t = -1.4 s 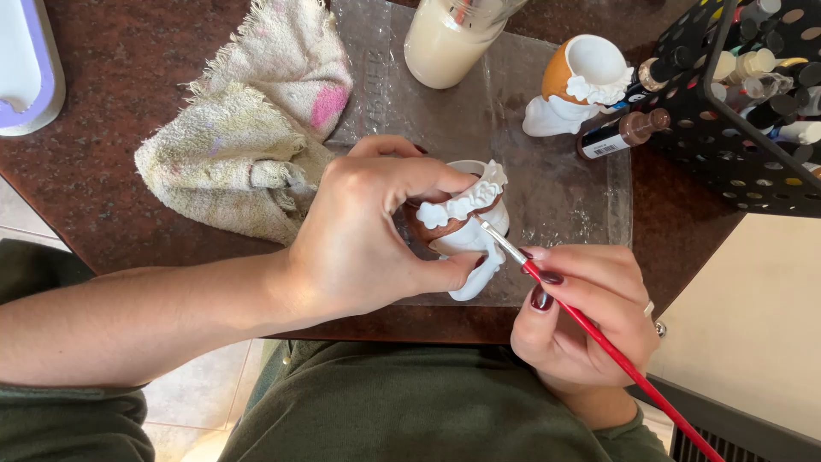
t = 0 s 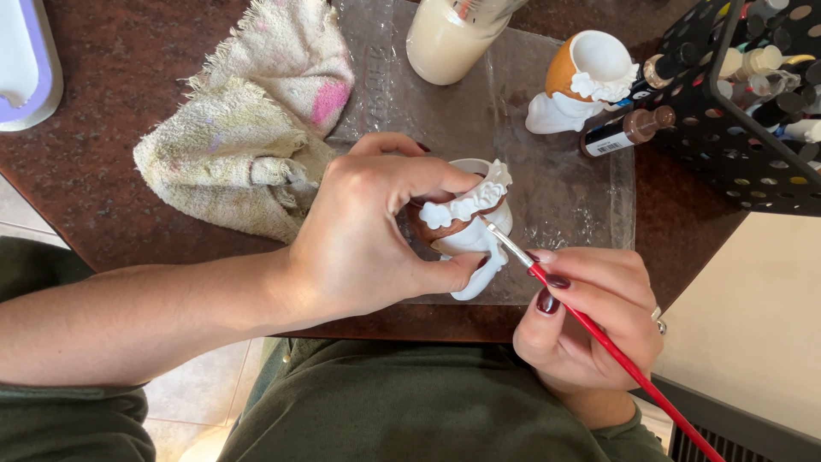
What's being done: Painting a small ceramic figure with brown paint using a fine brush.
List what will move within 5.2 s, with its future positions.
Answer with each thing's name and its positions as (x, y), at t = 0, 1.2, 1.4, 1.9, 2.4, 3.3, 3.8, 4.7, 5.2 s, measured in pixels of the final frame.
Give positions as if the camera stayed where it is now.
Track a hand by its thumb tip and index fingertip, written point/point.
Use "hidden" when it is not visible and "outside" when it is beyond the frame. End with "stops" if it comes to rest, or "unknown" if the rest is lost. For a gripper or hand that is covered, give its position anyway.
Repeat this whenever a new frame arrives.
white ceramic figure with brown hair and flower crown: (467, 228) (468, 230) (469, 230) (466, 231) (475, 244) (483, 259) stops
red-handled fine paintbrush: (594, 331) (597, 332) (598, 333) (600, 335) (614, 342) (628, 350) (638, 351) (639, 354) (643, 357)
left hand: (472, 261)/(476, 197) (472, 264)/(476, 200) (472, 262)/(476, 199) (470, 264)/(478, 200) (476, 277)/(482, 213) (476, 294)/(490, 225) (478, 297)/(495, 227) (479, 300)/(495, 230) (476, 299)/(492, 234)
right hand: (541, 283)/(572, 279) (541, 279)/(567, 275) (541, 280)/(570, 276) (545, 283)/(574, 279) (556, 287)/(589, 283) (568, 295)/(597, 291) (579, 296)/(605, 288) (579, 300)/(603, 295) (587, 307)/(608, 301)

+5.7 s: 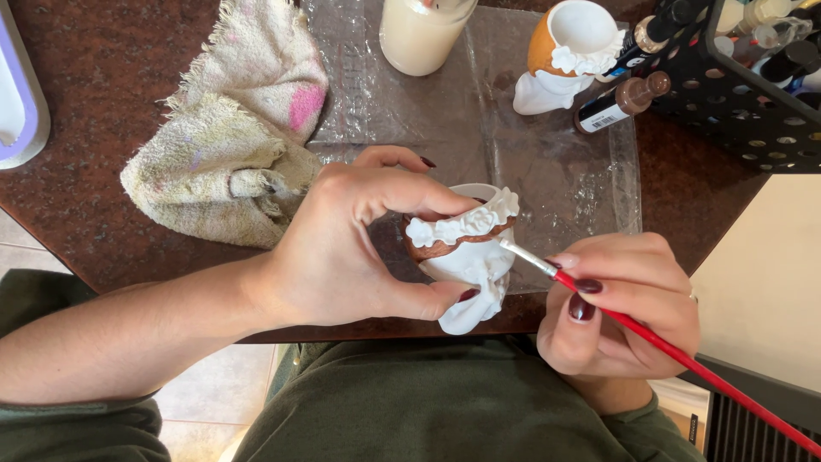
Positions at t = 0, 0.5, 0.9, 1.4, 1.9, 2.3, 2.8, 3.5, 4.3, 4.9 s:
white ceramic figure with brown hair and flower crown: (464, 255) (468, 256) (469, 257) (455, 227) (461, 226) (455, 216) (432, 183) (447, 213) (442, 249) (445, 247)
red-handled fine paintbrush: (654, 340) (667, 340) (667, 338) (590, 303) (587, 263) (579, 263) (747, 256) (645, 214) (561, 336) (564, 337)
left hand: (458, 296)/(473, 221) (454, 298)/(472, 225) (456, 298)/(473, 223) (455, 254)/(470, 189) (459, 192)/(472, 192) (446, 251)/(471, 182) (419, 205)/(427, 131) (435, 231)/(449, 167) (440, 270)/(458, 217) (439, 271)/(458, 214)
right hand: (585, 288)/(606, 279) (600, 299)/(621, 284) (597, 293)/(618, 279) (539, 291)/(583, 262) (486, 273)/(580, 227) (484, 269)/(579, 227) (670, 231)/(646, 226) (557, 214)/(544, 217) (502, 285)/(513, 274) (498, 279)/(505, 270)

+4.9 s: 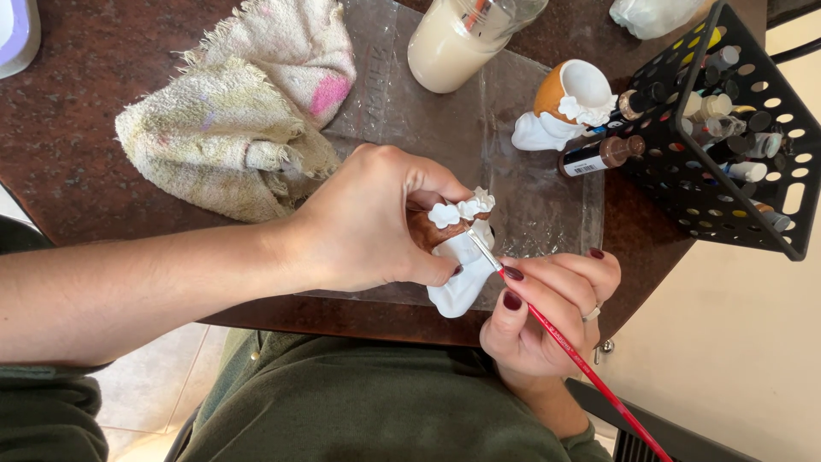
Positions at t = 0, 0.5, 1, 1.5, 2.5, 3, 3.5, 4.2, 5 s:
red-handled fine paintbrush: (562, 341) (562, 341) (602, 356) (577, 345) (566, 343) (566, 342) (570, 342) (563, 344) (558, 351)
right hand: (507, 284)/(514, 276) (508, 284)/(515, 277) (541, 308)/(545, 295) (516, 291)/(537, 282) (502, 277)/(515, 268) (505, 279)/(518, 270) (513, 278)/(528, 270) (502, 283)/(520, 277) (501, 284)/(519, 276)

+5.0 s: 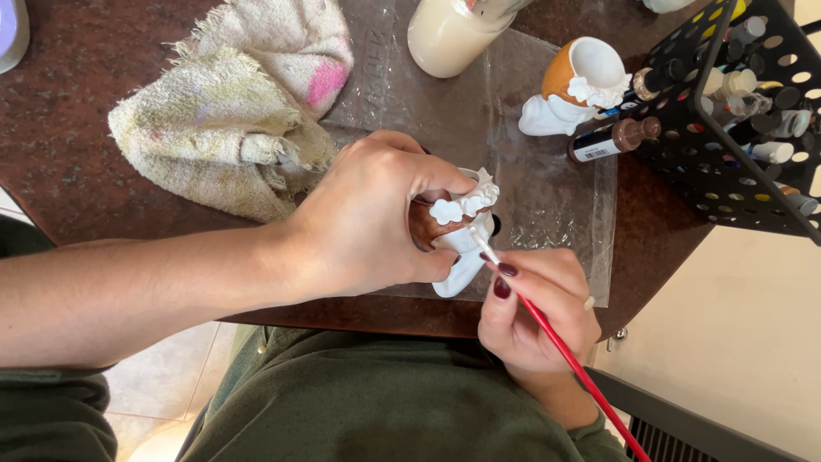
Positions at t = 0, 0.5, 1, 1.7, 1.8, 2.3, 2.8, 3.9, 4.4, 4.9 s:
white ceramic figure with brown hair and flower crown: (459, 232) (457, 234) (458, 233) (499, 233) (497, 241) (491, 253) (487, 251) (444, 219) (450, 221) (438, 217)
red-handled fine paintbrush: (561, 345) (554, 346) (562, 342) (619, 296) (632, 290) (679, 324) (720, 308) (588, 261) (571, 250) (653, 311)
left hand: (449, 257)/(458, 218) (447, 259)/(464, 213) (450, 259)/(462, 216) (464, 255)/(509, 181) (464, 265)/(511, 194) (452, 285)/(491, 243) (450, 281)/(486, 246) (416, 250)/(444, 210) (427, 254)/(458, 213) (411, 243)/(442, 202)
right hand: (501, 276)/(520, 267) (490, 278)/(510, 270) (497, 282)/(516, 274) (490, 311)/(678, 250) (502, 261)/(705, 250) (521, 276)/(738, 311) (708, 314)/(682, 265) (526, 233)/(533, 228) (508, 228)/(513, 226) (584, 267)/(588, 266)

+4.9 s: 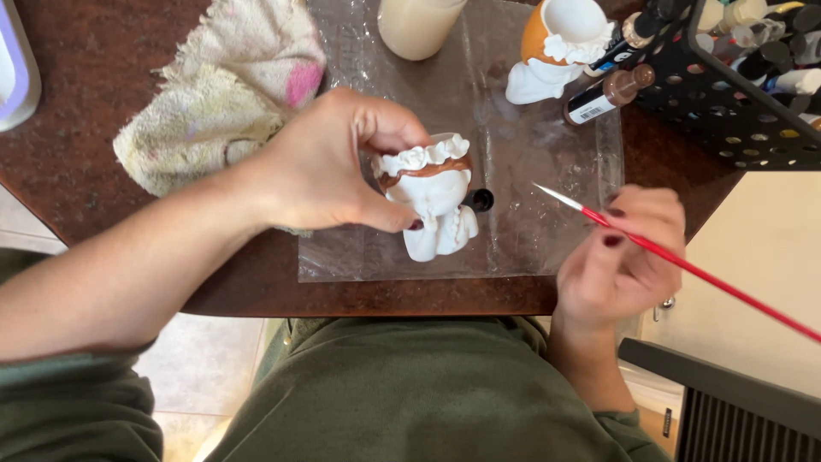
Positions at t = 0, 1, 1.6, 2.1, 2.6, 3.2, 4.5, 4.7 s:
red-handled fine paintbrush: (670, 258) (550, 313) (565, 303) (564, 304) (561, 310) (562, 312) (657, 247) (615, 224)
right hand: (590, 223)/(594, 220) (500, 278)/(510, 265) (515, 268)/(517, 244) (508, 272)/(516, 248) (508, 274)/(513, 250) (508, 272)/(513, 250) (590, 224)/(580, 229) (537, 198)/(541, 205)

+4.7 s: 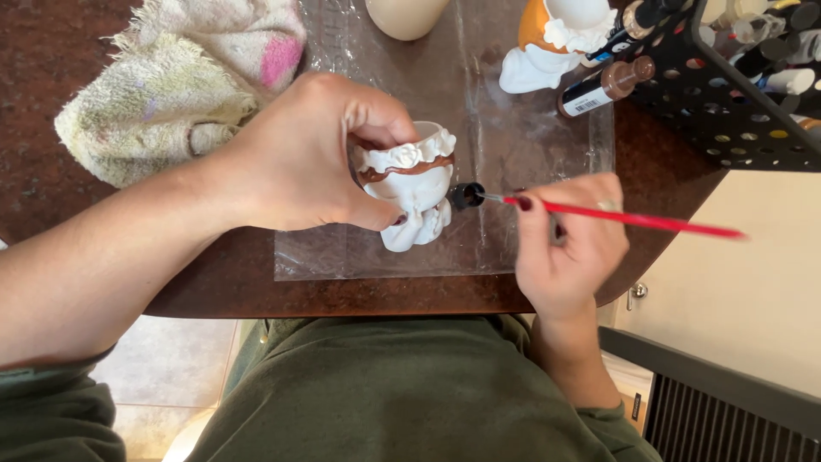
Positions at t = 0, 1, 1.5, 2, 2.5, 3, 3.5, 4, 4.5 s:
red-handled fine paintbrush: (609, 216) (521, 197) (629, 279) (580, 249) (641, 248) (535, 298) (530, 308) (536, 307) (530, 307)
left hand: (395, 216)/(414, 176) (393, 212)/(411, 175) (388, 213)/(408, 174) (391, 212)/(412, 170) (383, 212)/(402, 177) stops
right hand: (529, 187)/(534, 195) (461, 231)/(496, 184) (589, 259)/(556, 234) (514, 212)/(504, 210) (589, 225)/(572, 212) (491, 272)/(498, 253) (480, 269)/(488, 254) stops

